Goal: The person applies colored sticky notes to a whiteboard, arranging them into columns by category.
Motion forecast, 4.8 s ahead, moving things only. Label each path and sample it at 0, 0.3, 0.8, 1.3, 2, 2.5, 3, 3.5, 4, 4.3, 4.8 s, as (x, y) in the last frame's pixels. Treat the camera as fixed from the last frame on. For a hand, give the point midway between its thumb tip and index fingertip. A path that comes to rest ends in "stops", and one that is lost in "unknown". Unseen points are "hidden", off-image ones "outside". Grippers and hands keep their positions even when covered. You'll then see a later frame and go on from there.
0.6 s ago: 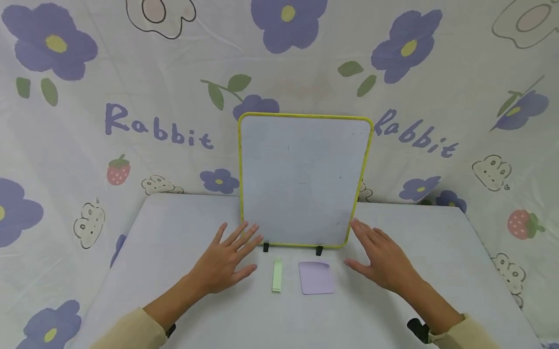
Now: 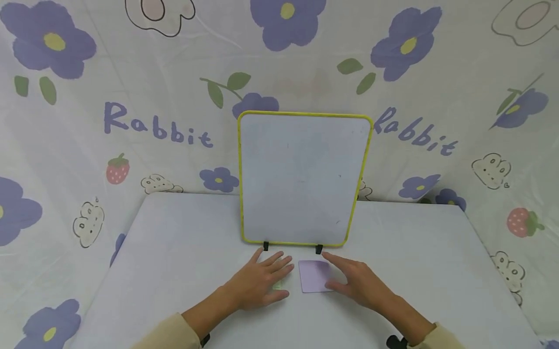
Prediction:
left hand: (295, 269) (299, 276) (303, 279) (303, 279) (302, 279) (302, 279) (301, 281) (304, 285) (306, 282) stops
right hand: (326, 261) (322, 266) (321, 270) (323, 271) (323, 272) (323, 271) (323, 268) (323, 267) (324, 267) (325, 266) (327, 260)

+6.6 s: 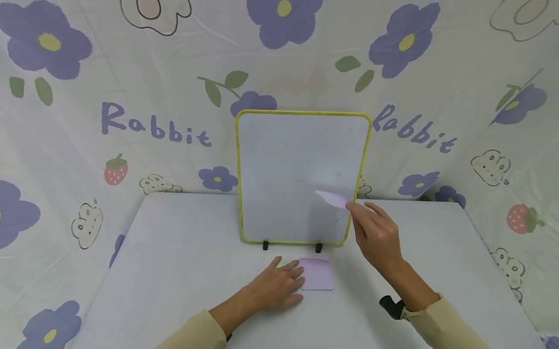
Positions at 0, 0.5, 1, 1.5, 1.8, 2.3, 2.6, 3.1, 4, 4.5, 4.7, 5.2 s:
purple square sticky note: (333, 199) (332, 173) (329, 158) (328, 161) stops
left hand: (306, 278) (306, 277) (305, 277) (305, 277) (305, 277) (307, 278) (308, 268) (303, 190) (311, 171) stops
right hand: (348, 206) (346, 180) (343, 167) (340, 170) (339, 172) (338, 174) (338, 174) (338, 174) (335, 176) (323, 173) stops

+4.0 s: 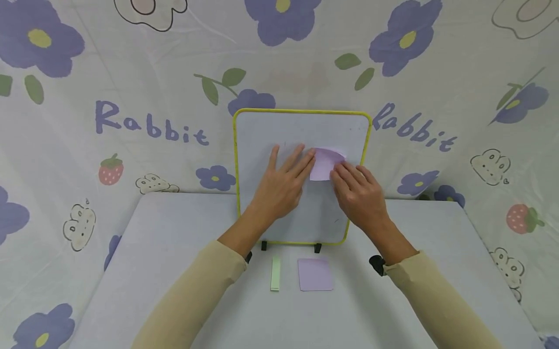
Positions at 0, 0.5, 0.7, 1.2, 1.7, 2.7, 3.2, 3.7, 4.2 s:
right hand: (334, 175) (322, 172) (321, 171) (325, 169) (334, 170) (338, 169) (327, 175) (327, 184) (332, 217)

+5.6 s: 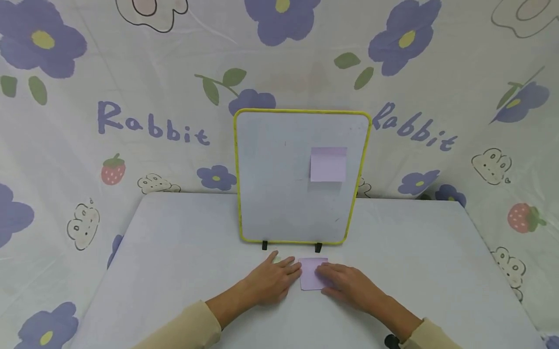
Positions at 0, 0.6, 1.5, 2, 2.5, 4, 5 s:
purple square sticky note: (314, 273) (314, 270) (316, 263) (317, 252) (321, 218) (322, 207) (322, 208)
left hand: (299, 268) (298, 269) (299, 269) (302, 270) (304, 269) (303, 270) (306, 210)
right hand: (321, 270) (322, 270) (327, 257) (329, 246) (332, 218) (333, 211) (332, 213)

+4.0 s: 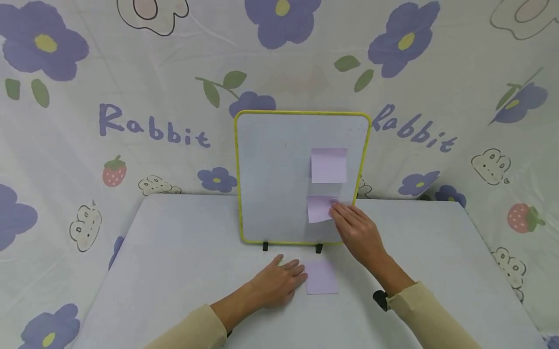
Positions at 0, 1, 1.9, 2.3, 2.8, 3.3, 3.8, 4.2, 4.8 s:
left hand: (304, 271) (306, 211) stops
right hand: (333, 212) (333, 214) (318, 211) (327, 210) (336, 209) (325, 210) (317, 210) (316, 211) (311, 224)

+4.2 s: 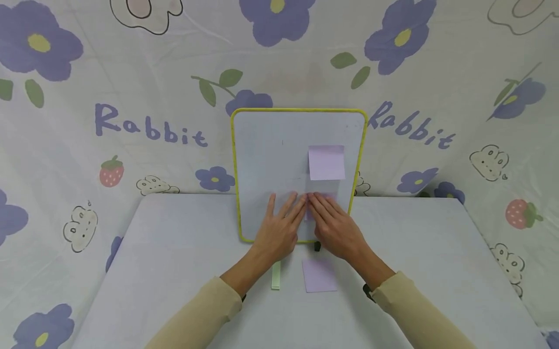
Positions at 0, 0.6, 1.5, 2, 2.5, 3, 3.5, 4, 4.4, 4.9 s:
right hand: (315, 209) (309, 223) (286, 264) (281, 270) stops

